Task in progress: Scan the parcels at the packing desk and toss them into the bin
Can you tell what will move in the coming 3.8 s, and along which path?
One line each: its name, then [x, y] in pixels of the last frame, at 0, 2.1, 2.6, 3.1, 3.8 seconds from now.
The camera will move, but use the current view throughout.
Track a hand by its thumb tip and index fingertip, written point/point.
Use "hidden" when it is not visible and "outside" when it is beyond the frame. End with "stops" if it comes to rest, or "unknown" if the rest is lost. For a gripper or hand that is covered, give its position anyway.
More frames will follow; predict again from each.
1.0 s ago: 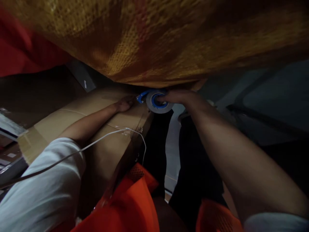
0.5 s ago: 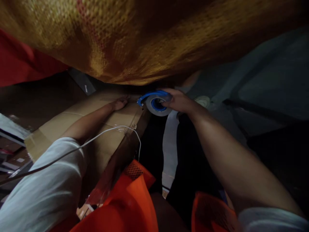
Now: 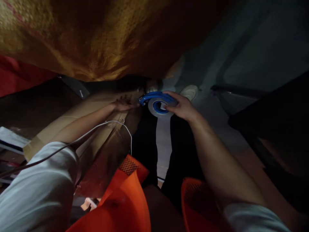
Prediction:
blue tape dispenser with clear tape roll: [158, 103] [151, 129] [149, 134] [150, 140] [153, 151]
large brown cardboard box: [94, 142] [106, 146] [107, 154] [105, 152] [127, 158]
left hand: [139, 105]/[132, 95] [130, 108]/[129, 90] [140, 121]/[136, 108] [143, 123]/[139, 113] [150, 142]/[152, 131]
right hand: [163, 106]/[162, 93] [152, 133]/[155, 124] [150, 139]/[153, 131] [151, 144]/[154, 137] [153, 154]/[157, 148]

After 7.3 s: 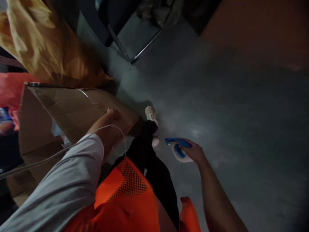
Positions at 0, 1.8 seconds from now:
blue tape dispenser with clear tape roll: [180, 148] [117, 75]
large brown cardboard box: [75, 126] [68, 122]
left hand: [122, 115]/[120, 112] [107, 86]/[111, 90]
right hand: [180, 145]/[180, 140] [114, 72]/[121, 72]

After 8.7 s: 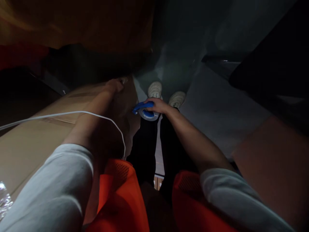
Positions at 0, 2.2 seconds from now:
blue tape dispenser with clear tape roll: [146, 110] [157, 103]
large brown cardboard box: [68, 135] [72, 140]
right hand: [145, 110]/[143, 104] [149, 94]/[152, 93]

